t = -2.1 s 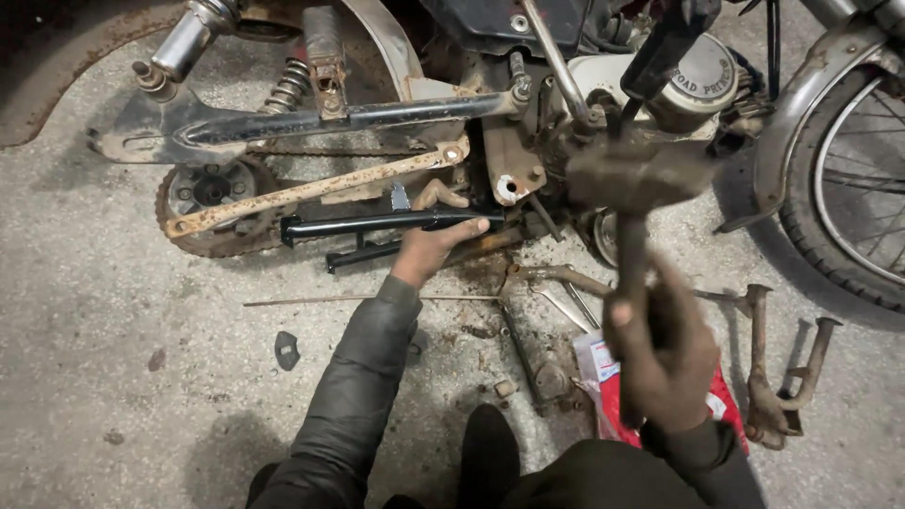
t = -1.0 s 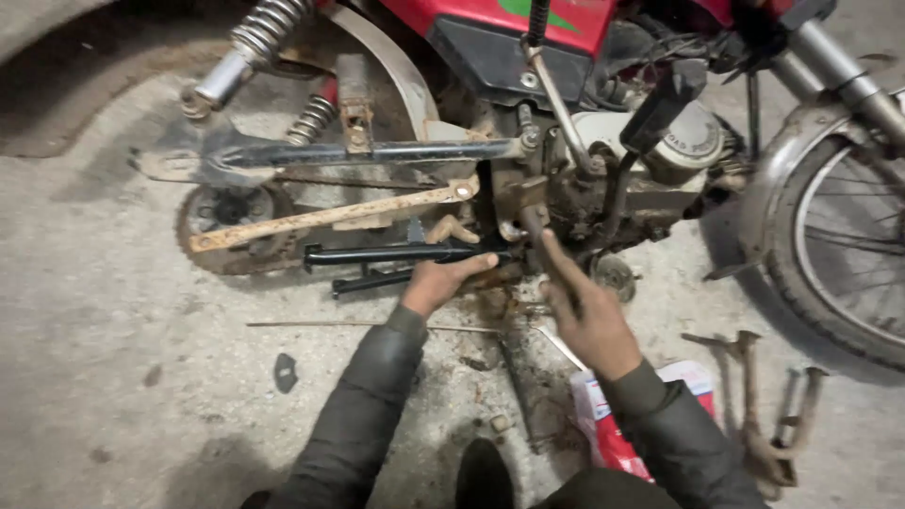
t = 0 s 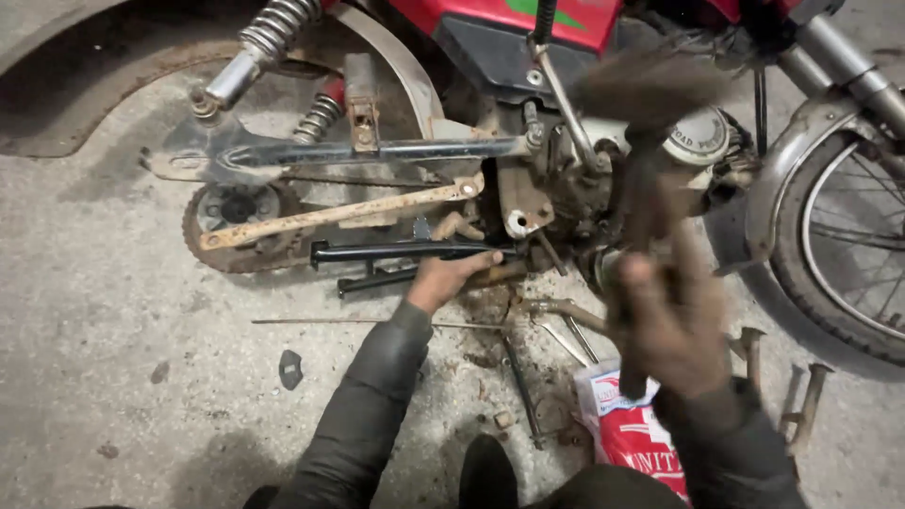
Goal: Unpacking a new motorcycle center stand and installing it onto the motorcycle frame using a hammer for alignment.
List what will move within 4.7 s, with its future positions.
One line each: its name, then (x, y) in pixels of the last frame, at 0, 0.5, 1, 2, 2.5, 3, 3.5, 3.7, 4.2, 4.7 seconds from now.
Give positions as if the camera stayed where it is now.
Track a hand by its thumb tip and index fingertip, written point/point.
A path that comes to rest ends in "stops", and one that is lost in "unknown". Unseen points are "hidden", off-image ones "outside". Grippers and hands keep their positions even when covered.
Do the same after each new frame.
wooden-handled hammer: (639, 219) (570, 278) (605, 346) (509, 431) (491, 407) (491, 407) (491, 407) (491, 407) (519, 416) (504, 432)
right hand: (639, 265)/(672, 189) (586, 285)/(601, 232) (603, 313)/(592, 308) (483, 428)/(489, 420) (490, 352)/(491, 346) (507, 254)/(502, 247) (509, 253)/(506, 251) (507, 269)/(501, 269) (480, 370)/(478, 362) (463, 405)/(467, 394)

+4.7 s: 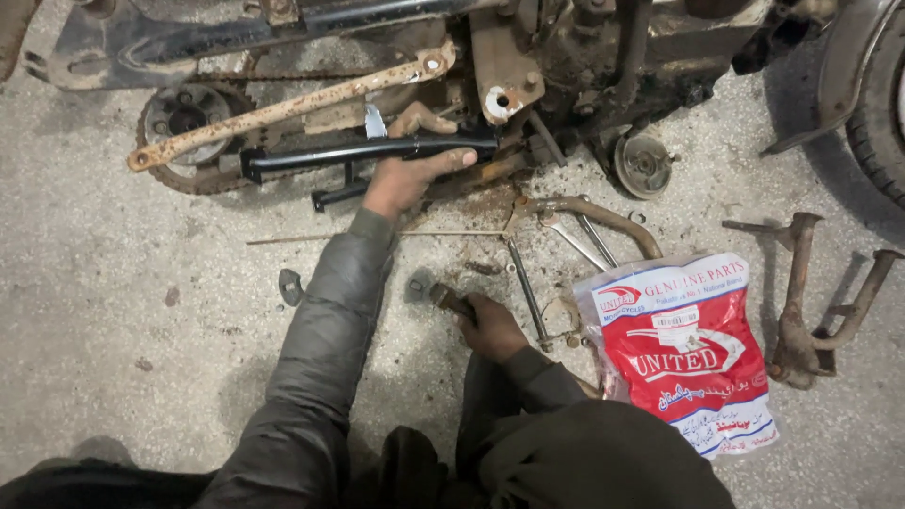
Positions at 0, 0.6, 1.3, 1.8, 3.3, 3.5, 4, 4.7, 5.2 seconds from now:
black motorcycle center stand: (371, 150) (371, 144) (385, 188) (378, 216) (328, 225) (318, 221) (328, 217) (284, 217) (230, 217)
wooden-handled hammer: (502, 339) (503, 321) (533, 312) (531, 311) (508, 334) (526, 266) (544, 314) (469, 274) (478, 274)
left hand: (474, 154)/(449, 130) (470, 157)/(443, 134) (495, 164)/(466, 148) (446, 165)/(437, 148) (417, 184)/(399, 170) (427, 191)/(406, 178) (431, 185)/(407, 170) (382, 171)/(359, 161) (326, 160)/(300, 153)
right hand: (459, 315)/(465, 304) (489, 247)/(475, 274) (496, 268)/(499, 277) (498, 263)/(503, 272) (498, 297)/(502, 294) (495, 214)/(507, 223) (508, 278)/(511, 277) (459, 271)/(470, 272) (463, 253)/(457, 265)

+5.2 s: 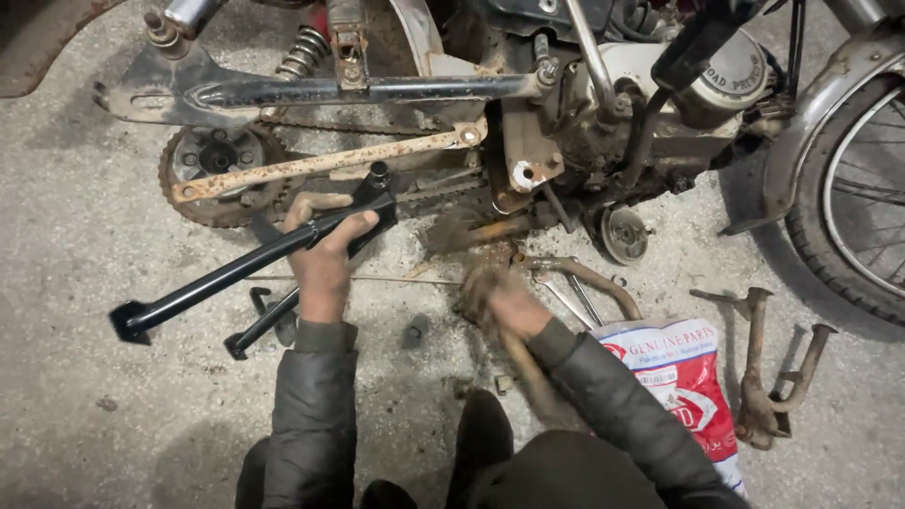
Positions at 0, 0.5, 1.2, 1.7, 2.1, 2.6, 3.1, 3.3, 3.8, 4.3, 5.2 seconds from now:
black motorcycle center stand: (271, 252) (262, 253) (265, 262) (397, 212) (403, 221) (401, 198) (404, 225) (402, 221) (392, 216) (394, 202) (395, 190)
wooden-handled hammer: (499, 322) (488, 377) (490, 280) (489, 358) (515, 363) (524, 346) stops
left hand: (372, 207)/(343, 197) (365, 207)/(332, 202) (377, 221)/(344, 212) (496, 229)/(471, 205) (506, 231)/(478, 212) (491, 198)/(466, 195) (497, 211)/(471, 211) (495, 205)/(472, 207) (445, 189)/(435, 212) (443, 180)/(434, 202) (467, 167)/(460, 181)
right hand: (472, 301)/(465, 312) (444, 333)/(448, 335) (463, 255)/(471, 249) (473, 347)/(472, 344) (493, 351)/(488, 336) (507, 239)/(524, 202) (504, 233)/(518, 204) (505, 232)/(517, 204) (472, 257)/(489, 242) (464, 273)/(466, 269) (441, 310)/(442, 306)

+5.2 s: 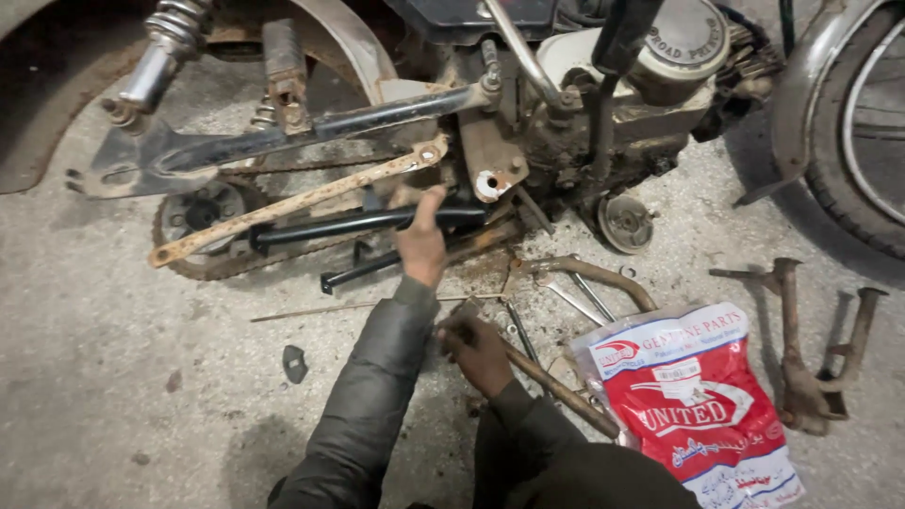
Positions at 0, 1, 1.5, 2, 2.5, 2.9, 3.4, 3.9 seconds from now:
left hand: (439, 187)/(435, 201) (445, 199)/(433, 220) (446, 196)/(436, 217) (460, 197)/(453, 202) (472, 203)/(458, 197) (467, 200)/(451, 192) (467, 209)/(454, 210) (465, 211)/(453, 217)
right hand: (440, 331)/(442, 327) (492, 274)/(497, 260) (470, 234)/(494, 220) (487, 226)/(491, 215) (487, 237)/(497, 224) (505, 208)/(506, 189) (500, 207)/(491, 189) (512, 377)/(512, 364)

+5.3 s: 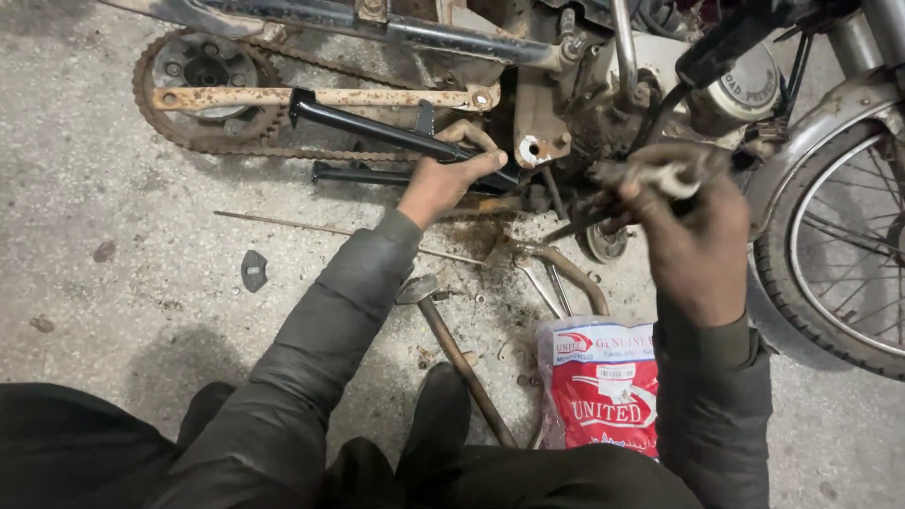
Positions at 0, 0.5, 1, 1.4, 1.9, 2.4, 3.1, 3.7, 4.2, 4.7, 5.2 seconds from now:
long axle bolt with chain adjuster: (622, 206) (598, 94) (556, 103) (529, 137) (529, 147) (534, 151) (537, 150) (533, 149) stops
right hand: (622, 179)/(633, 167) (655, 51)/(707, 28) (555, 63)/(609, 23) (542, 151)/(540, 128) (548, 155)/(523, 125) (544, 147)/(538, 127) (553, 143)/(549, 126) (550, 142)/(549, 126) (544, 146)/(537, 132) (548, 145)/(539, 128) (526, 178)/(521, 131)

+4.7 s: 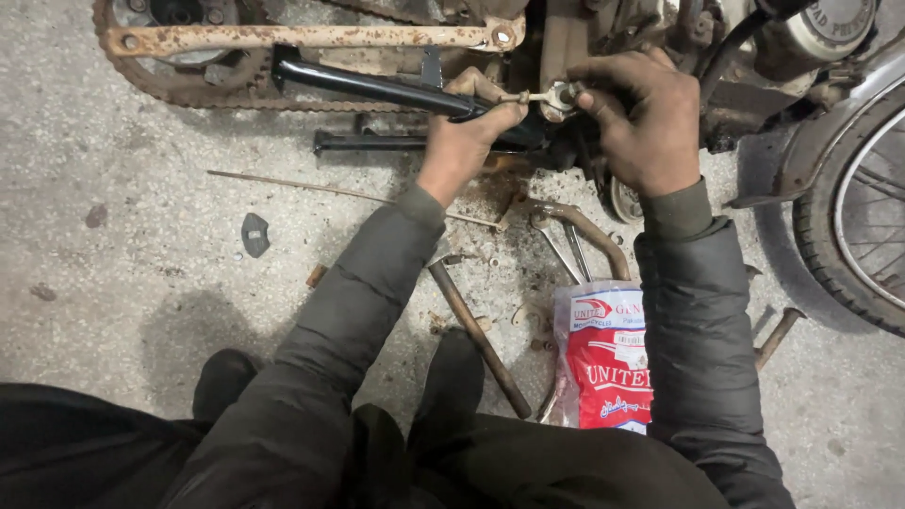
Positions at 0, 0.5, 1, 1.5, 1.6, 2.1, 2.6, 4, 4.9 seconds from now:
long axle bolt with chain adjuster: (561, 99) (559, 99) (557, 104) (574, 62) (587, 48) (632, 61) (693, 137) (523, 280) (509, 301)
left hand: (522, 104)/(494, 106) (521, 105)/(492, 108) (523, 105)/(503, 109) (528, 106)/(515, 97) (529, 107)/(516, 99) (525, 102)/(506, 112) (526, 102)/(506, 111) (527, 105)/(506, 108) (524, 106)/(499, 112)
right hand: (583, 93)/(574, 72) (553, 133)/(550, 75) (568, 115)/(565, 85) (576, 61)/(593, 56) (584, 41)/(603, 43) outside (845, 65)/(798, 124) (564, 315)/(555, 306) (540, 337)/(537, 353)

